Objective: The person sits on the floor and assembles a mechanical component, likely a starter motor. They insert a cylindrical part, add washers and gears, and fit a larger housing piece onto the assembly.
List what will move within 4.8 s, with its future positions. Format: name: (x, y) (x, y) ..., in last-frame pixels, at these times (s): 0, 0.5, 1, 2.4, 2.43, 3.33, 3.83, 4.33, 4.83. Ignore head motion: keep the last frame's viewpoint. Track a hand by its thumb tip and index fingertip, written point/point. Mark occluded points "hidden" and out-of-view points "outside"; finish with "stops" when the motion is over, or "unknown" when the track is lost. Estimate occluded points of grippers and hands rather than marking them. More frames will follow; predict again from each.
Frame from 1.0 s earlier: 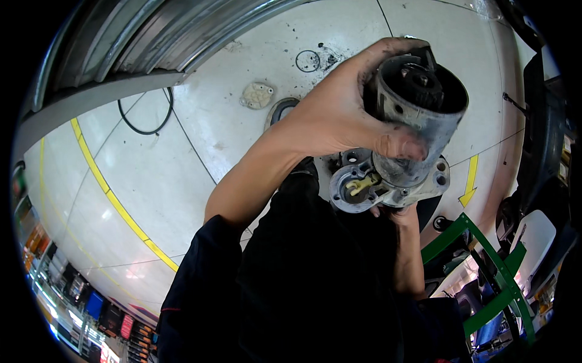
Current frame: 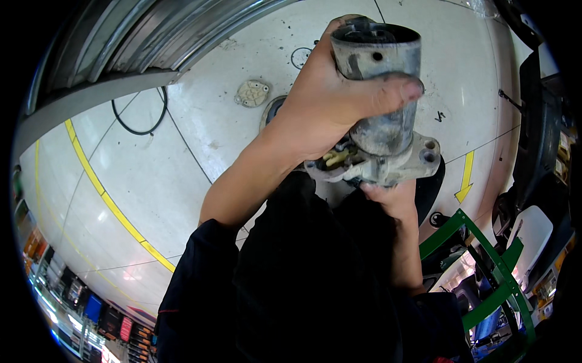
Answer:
cylindrical metal motor casing: (380, 86) (388, 83) (403, 98) (346, 95) (345, 96) (309, 67) (302, 68) (297, 63) (297, 62)
aluminium drive housing with planetary gears: (375, 165) (384, 175) (388, 201) (358, 168) (358, 169) (388, 185) (391, 181) (385, 179) (429, 171)
left hand: (414, 95)/(384, 43) (382, 101)/(362, 28) (388, 149)/(408, 79) (355, 105)/(371, 73) (355, 106)/(372, 75) (296, 45)/(315, 55) (285, 53)/(306, 51) (277, 70)/(311, 63) (321, 148)/(336, 95)
right hand: (360, 188)/(368, 146) (407, 185)/(364, 150) (394, 184)/(367, 165) (351, 191)/(352, 153) (350, 191)/(353, 152) (364, 215)/(367, 180) (396, 181)/(390, 161) (367, 207)/(378, 170) (421, 172)/(412, 136)

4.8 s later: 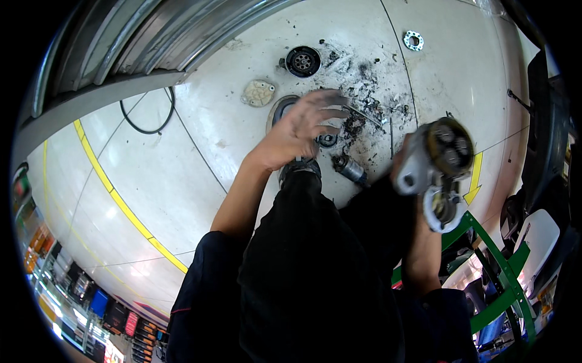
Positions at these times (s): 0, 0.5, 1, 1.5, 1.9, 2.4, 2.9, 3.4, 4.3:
aluminium drive housing with planetary gears: (436, 171) (284, 132) (283, 131) (290, 137) (289, 138) (292, 137) (300, 123) (321, 154) (326, 150)
small cylindrical starter solenoid: (350, 169) (346, 167) (344, 166) (365, 152) (366, 149) (367, 141) (367, 141) (367, 141) hidden
left hand: (321, 147)/(338, 94) (244, 146)/(284, 97) (240, 123)/(284, 109) (246, 125)/(275, 110) (245, 118)/(278, 108) (251, 122)/(275, 110) (272, 127)/(296, 106) (299, 180)/(291, 111) (329, 197)/(284, 110)
right hand: (427, 172)/(418, 134) (316, 172)/(313, 163) (345, 181)/(356, 160) (364, 150)/(385, 152) (320, 163)/(324, 147) (320, 168)/(326, 130) (306, 161)/(324, 147) (324, 178)/(325, 161) (361, 161)/(367, 140)

